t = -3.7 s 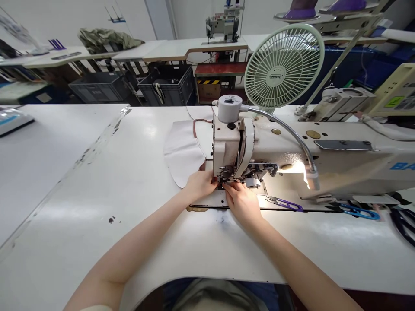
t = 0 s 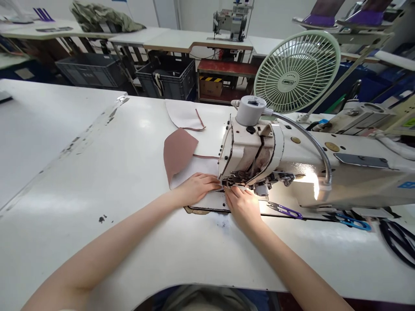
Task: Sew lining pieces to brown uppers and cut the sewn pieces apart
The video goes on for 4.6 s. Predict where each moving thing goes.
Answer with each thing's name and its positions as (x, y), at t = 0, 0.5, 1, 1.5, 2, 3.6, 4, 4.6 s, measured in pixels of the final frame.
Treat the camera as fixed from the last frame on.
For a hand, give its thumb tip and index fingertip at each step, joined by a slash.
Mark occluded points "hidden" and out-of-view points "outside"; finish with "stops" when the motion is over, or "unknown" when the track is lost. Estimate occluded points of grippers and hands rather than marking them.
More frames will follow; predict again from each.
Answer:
purple thread snips: (287, 212) (287, 212) (287, 212) (274, 210) (273, 209) (224, 231) (148, 227) (153, 236)
brown upper with white lining: (185, 164) (193, 154) (192, 151) (194, 150) (163, 187) hidden outside (84, 304)
left hand: (208, 188)/(222, 189) (214, 183)/(223, 184) (214, 184)/(222, 184) (202, 182)/(217, 182) (186, 216)/(189, 211) unknown
right hand: (230, 193)/(225, 190) (229, 195)/(225, 189) (230, 194)/(225, 190) (269, 208)/(266, 199) (279, 215)/(276, 212) (211, 238)/(222, 242) (148, 232)/(134, 233) (153, 238)/(139, 244)

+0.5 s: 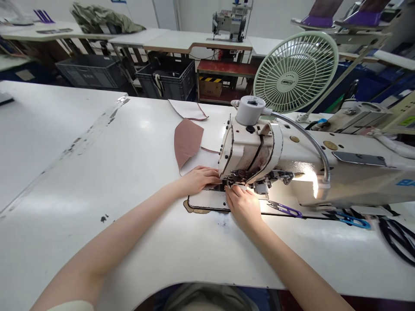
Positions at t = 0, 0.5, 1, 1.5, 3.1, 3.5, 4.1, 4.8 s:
purple thread snips: (286, 210) (286, 210) (274, 209) (273, 208) (225, 230) (149, 226) (155, 235) (108, 216)
brown upper with white lining: (193, 154) (193, 151) (195, 150) (164, 187) hidden outside (86, 302) outside
left hand: (214, 183)/(224, 184) (215, 183)/(222, 184) (203, 181)/(217, 182) (187, 215)/(190, 211) unknown
right hand: (229, 195)/(225, 189) (231, 193)/(226, 189) (269, 208)/(266, 198) (279, 214)/(277, 211) (212, 237)/(223, 241) (150, 231)/(136, 232) (154, 237)/(140, 243) (103, 221)/(112, 217)

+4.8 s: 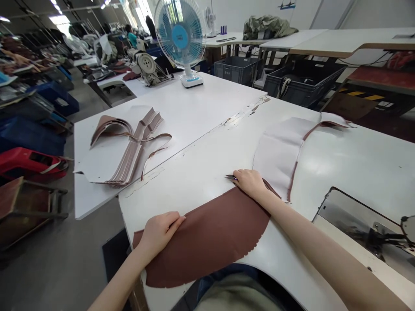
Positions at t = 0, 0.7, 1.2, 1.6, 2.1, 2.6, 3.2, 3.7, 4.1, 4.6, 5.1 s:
purple thread snips: (232, 178) (262, 176) (286, 203) (287, 196) (267, 178) (265, 178) (277, 186) (269, 179) (265, 176) (264, 177) (284, 197)
brown upper with white lining: (204, 235) (202, 235) (229, 229) (221, 229) stops
brown upper with white lining: (282, 154) (282, 154) (292, 157) (282, 147) (282, 148) (286, 150) (290, 153) (289, 150) stops
left hand: (181, 216)/(172, 231) (149, 217)/(149, 204) (267, 181)/(271, 174) (265, 156)/(260, 168) (269, 160)/(259, 169) (271, 161)/(260, 170) (275, 162)/(262, 170) (274, 163)/(262, 170) (275, 164)/(262, 171) (275, 164)/(263, 171) (271, 159)/(265, 166)
right hand: (232, 179)/(235, 180) (253, 173)/(250, 184) (278, 199)/(264, 206) (288, 190)/(283, 203) (263, 175)/(265, 184) (264, 177)/(264, 184) (278, 187)/(276, 192) (267, 177)/(263, 183) (265, 177)/(262, 183) (264, 176)/(263, 182) (279, 194)/(282, 200)

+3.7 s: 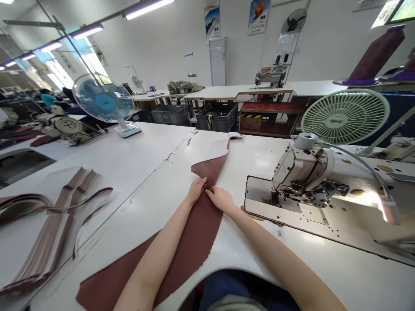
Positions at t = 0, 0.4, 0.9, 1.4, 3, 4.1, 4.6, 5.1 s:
purple thread snips: (210, 190) (207, 189) (207, 190) (222, 198) (242, 202) hidden hidden hidden
brown upper with white lining: (211, 164) (211, 166) (212, 165) (210, 165) (213, 202) (215, 202) (213, 203) (201, 205)
left hand: (206, 177)/(203, 185) (207, 177)/(203, 186) (207, 178)/(203, 186) (202, 175)/(203, 182) (185, 239)/(184, 236) (192, 244)/(189, 240) (192, 245)/(188, 239) (167, 209)/(176, 214)
right hand: (207, 190)/(209, 195) (206, 190)/(208, 195) (206, 190)/(208, 195) (219, 198)/(223, 201) (237, 196)/(230, 201) (227, 212)/(222, 214) (226, 216)/(222, 216) (217, 215)/(218, 222)

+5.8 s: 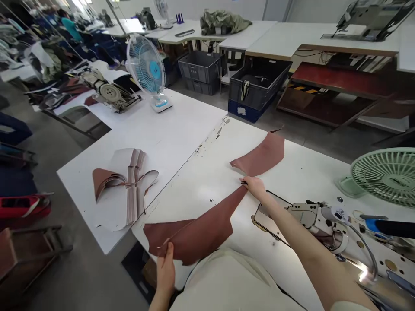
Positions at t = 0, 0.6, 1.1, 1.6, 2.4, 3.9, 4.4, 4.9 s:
purple thread snips: (244, 182) (222, 218) (233, 211) (229, 203) hidden (228, 204) (225, 198) (227, 196)
brown upper with white lining: (204, 232) (186, 239) (196, 230) (196, 230) (196, 230) hidden hidden hidden
brown upper with white lining: (261, 156) (261, 156) (261, 156) (254, 177) (237, 202) (196, 226) stops
brown upper with white lining: hidden (273, 143) (273, 143) (273, 143) (273, 143) (249, 173) (253, 170) (251, 167)
left hand: (170, 241)/(172, 240) (150, 230)/(149, 236) (205, 198)/(206, 190) (227, 182)/(226, 184) (220, 207)/(222, 207) (221, 183)/(219, 175) (231, 183)/(229, 184) (230, 177)/(229, 178)
right hand: (241, 181)/(243, 184) (223, 216)/(221, 214) (230, 209)/(232, 213) (227, 201)/(227, 208) unknown

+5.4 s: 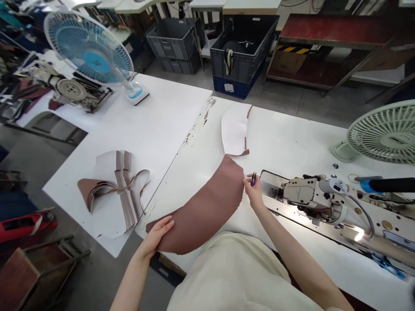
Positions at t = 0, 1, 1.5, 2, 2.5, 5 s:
brown upper with white lining: (206, 209) (196, 224) (196, 224) (196, 224) (196, 224) hidden
brown upper with white lining: (235, 131) (227, 149) (227, 150) (227, 150) (228, 148) (219, 212)
left hand: (176, 221)/(180, 219) (231, 186)/(235, 183) (237, 183)/(234, 183) (238, 182)/(234, 182) (232, 177)/(239, 171) (185, 228)/(178, 219)
right hand: (245, 180)/(248, 176) (217, 189)/(217, 191) (216, 189)/(218, 190) (216, 189)/(217, 188) (218, 186)/(217, 188) (253, 174)/(245, 178)

